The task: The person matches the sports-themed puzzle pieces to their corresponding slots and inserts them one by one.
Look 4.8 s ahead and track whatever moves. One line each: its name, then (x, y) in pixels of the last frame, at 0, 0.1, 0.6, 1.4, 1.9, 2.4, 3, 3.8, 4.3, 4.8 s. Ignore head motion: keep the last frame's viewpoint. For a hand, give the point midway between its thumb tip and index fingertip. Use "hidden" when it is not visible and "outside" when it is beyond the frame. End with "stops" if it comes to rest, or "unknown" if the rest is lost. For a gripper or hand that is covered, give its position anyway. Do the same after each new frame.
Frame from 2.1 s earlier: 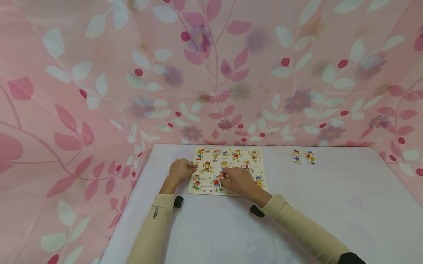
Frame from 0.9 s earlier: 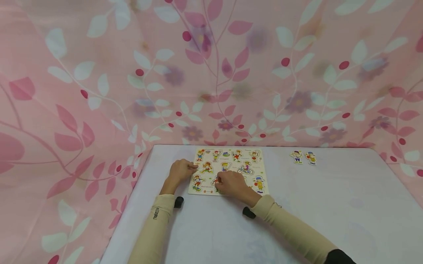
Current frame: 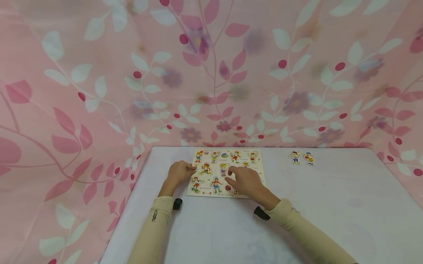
purple-capped baseball player puzzle piece: (295, 158) (295, 158) (295, 158) (295, 158) hidden hidden (294, 157) (291, 158) (282, 161) (274, 164)
right hand: (226, 179) (229, 178) (245, 173) (270, 164) (282, 156) (290, 154) (296, 157) (293, 158) (284, 161) (275, 166)

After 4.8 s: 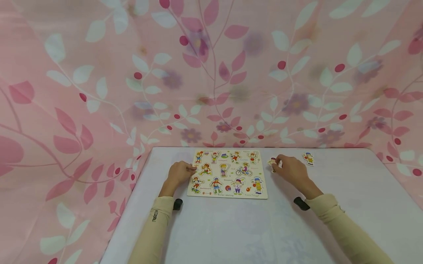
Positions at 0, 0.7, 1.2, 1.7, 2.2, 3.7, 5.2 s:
purple-capped baseball player puzzle piece: (274, 164) (262, 172) (254, 177) (246, 182) (238, 185) stops
right hand: (275, 166) (263, 175) (255, 180) (245, 184) (238, 187) (254, 177) (305, 157)

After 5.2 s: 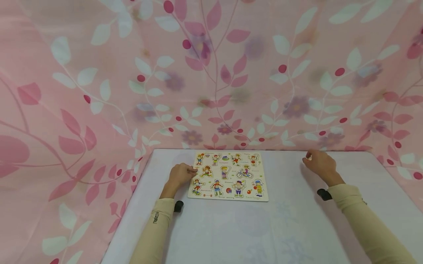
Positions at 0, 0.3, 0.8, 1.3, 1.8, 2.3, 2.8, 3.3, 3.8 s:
blue-capped basketball player puzzle piece: hidden (308, 160) (308, 160) (308, 160) (299, 161) (291, 165) (283, 171) (269, 178) (259, 185)
right hand: (305, 160) (308, 160) (312, 163) (311, 163) (301, 164) (294, 168) (285, 176) (272, 182) (262, 188)

